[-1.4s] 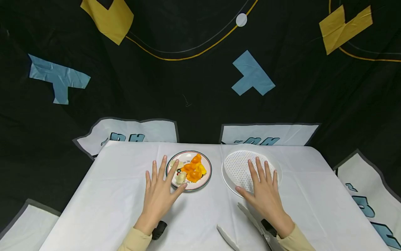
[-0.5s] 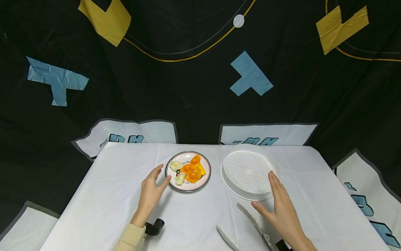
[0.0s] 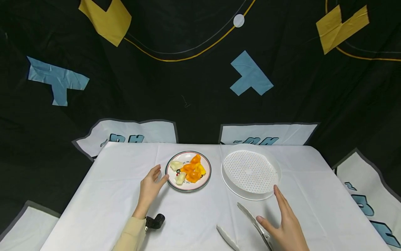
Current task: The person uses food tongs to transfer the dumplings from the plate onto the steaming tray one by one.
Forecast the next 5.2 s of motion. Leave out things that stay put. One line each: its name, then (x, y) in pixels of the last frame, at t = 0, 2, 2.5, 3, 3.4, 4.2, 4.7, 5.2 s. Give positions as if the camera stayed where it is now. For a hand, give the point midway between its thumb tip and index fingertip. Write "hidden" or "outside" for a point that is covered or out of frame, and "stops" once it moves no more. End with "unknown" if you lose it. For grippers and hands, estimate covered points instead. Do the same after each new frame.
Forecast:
metal food tongs with white tips: (253, 239) hidden hidden hidden (245, 223) (230, 192) (224, 184) (221, 180)

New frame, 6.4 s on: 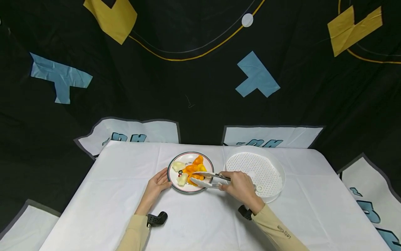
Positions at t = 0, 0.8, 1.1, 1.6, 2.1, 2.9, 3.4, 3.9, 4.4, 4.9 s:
metal food tongs with white tips: (221, 181) (226, 174) (232, 170) (254, 165) (272, 166) (281, 170) (281, 171) (279, 169) (266, 167) (244, 172)
orange dumpling: (197, 178) (201, 171) (206, 167) (227, 157) (246, 157) (258, 161) stops
right hand: (215, 179) (220, 174) (227, 170) (249, 163) (267, 165) (277, 169) (277, 170) (274, 168) (262, 167) (240, 170)

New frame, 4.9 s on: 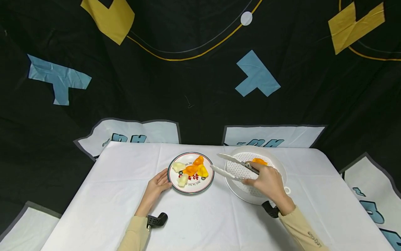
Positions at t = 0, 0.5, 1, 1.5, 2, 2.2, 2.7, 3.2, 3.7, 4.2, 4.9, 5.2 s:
metal food tongs with white tips: (244, 172) (228, 177) (226, 178) (224, 179) (224, 179) (225, 178) (225, 179) (226, 177) (239, 170) (256, 167) (263, 170) (264, 170)
yellow dumpling: (203, 172) (203, 172) (203, 172) (204, 172) (205, 172) (205, 172) (204, 172) (205, 169) (216, 160) (233, 155) (241, 158) (242, 159)
right hand: (241, 171) (224, 176) (221, 178) (219, 177) (219, 177) (219, 177) (220, 178) (222, 176) (234, 169) (251, 166) (260, 168) (261, 169)

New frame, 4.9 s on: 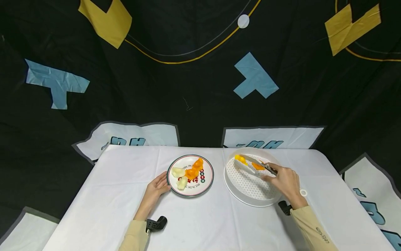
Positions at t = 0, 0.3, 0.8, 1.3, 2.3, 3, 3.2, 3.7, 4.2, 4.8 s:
metal food tongs with white tips: (263, 172) (264, 172) (264, 172) (261, 172) (226, 177) (217, 177) (216, 178) (218, 178) (224, 178) (237, 175)
orange dumpling: (192, 174) (192, 174) (192, 174) (192, 174) (192, 174) (192, 174) (192, 173) (193, 173) (197, 172) (210, 167)
right hand: (260, 169) (261, 170) (261, 171) (258, 170) (221, 177) (212, 176) (211, 176) (213, 177) (219, 177) (233, 174)

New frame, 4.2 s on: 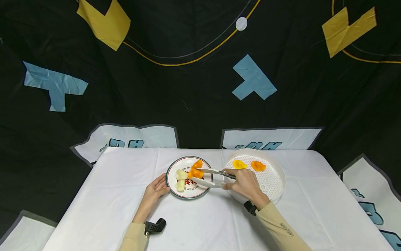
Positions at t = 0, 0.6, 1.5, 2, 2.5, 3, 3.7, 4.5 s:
metal food tongs with white tips: (223, 179) (236, 176) (277, 181) (291, 185) (294, 187) (293, 187) (265, 180) (227, 180)
orange dumpling: (196, 174) (209, 168) (249, 166) (262, 171) (266, 173) (265, 177) (263, 179) (263, 179)
right hand: (218, 178) (232, 176) (272, 179) (286, 184) (289, 187) (287, 185) (262, 178) (221, 179)

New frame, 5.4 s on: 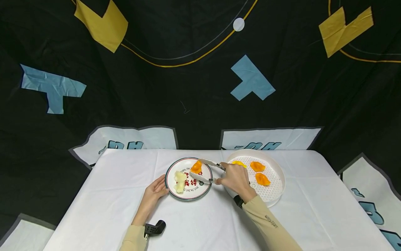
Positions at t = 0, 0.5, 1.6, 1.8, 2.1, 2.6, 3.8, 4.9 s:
metal food tongs with white tips: (219, 174) (219, 175) (256, 177) (262, 179) (262, 184) (261, 185) (257, 182) (217, 193)
orange dumpling: (197, 167) (197, 167) (228, 163) (234, 164) (237, 171) (236, 173) stops
right hand: (213, 172) (213, 173) (250, 174) (256, 177) (258, 182) (256, 183) (253, 180) (211, 192)

